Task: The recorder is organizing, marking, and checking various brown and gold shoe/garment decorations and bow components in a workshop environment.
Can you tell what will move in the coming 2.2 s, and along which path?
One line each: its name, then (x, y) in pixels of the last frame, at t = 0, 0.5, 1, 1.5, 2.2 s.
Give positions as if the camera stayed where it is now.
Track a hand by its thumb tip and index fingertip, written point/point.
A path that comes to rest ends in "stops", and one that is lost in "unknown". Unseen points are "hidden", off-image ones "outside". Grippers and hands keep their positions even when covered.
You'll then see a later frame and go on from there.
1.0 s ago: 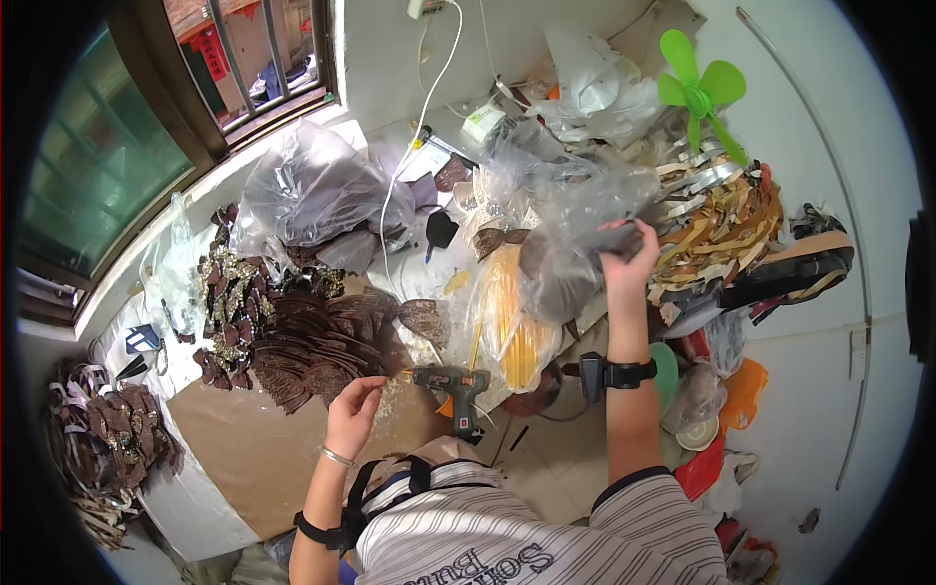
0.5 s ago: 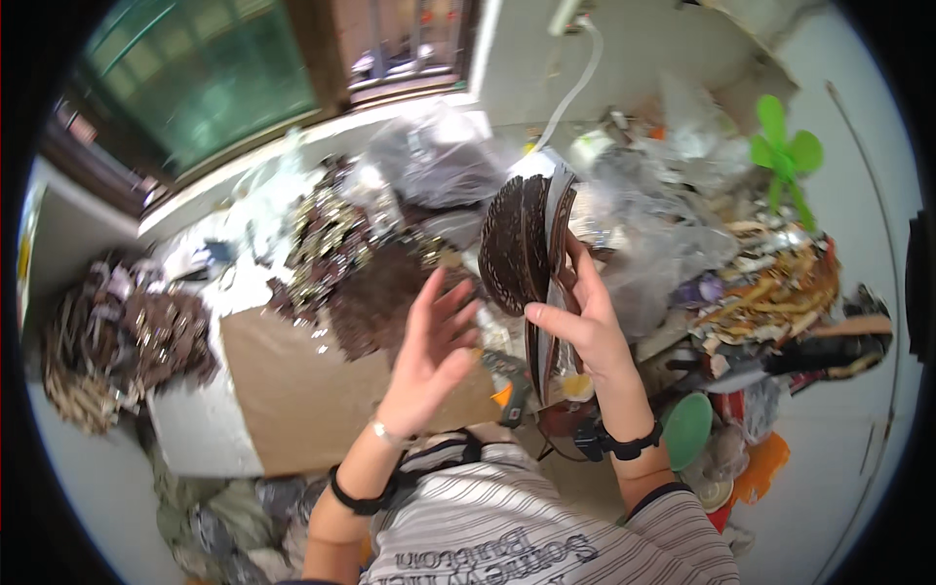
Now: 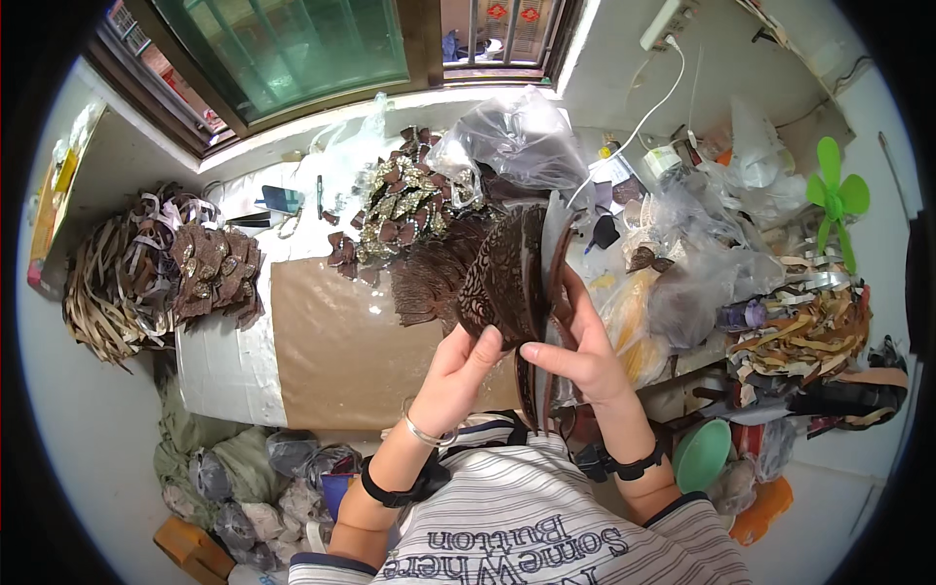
stack of brown patterned shoe uppers: (515, 281) (478, 309) (459, 296) (455, 330) (455, 330)
bunch of brown and gold bows: (401, 202) (401, 202) (401, 202) (407, 206) (371, 267)
left hand: (500, 331)/(512, 303) (469, 343)/(476, 324) (371, 315)/(371, 308) (378, 247)/(356, 246) (370, 302)/(359, 305)
right hand: (530, 350)/(554, 254) (485, 362)/(506, 273) (471, 341)/(453, 296) (404, 178)/(426, 160) (355, 293)/(348, 276)

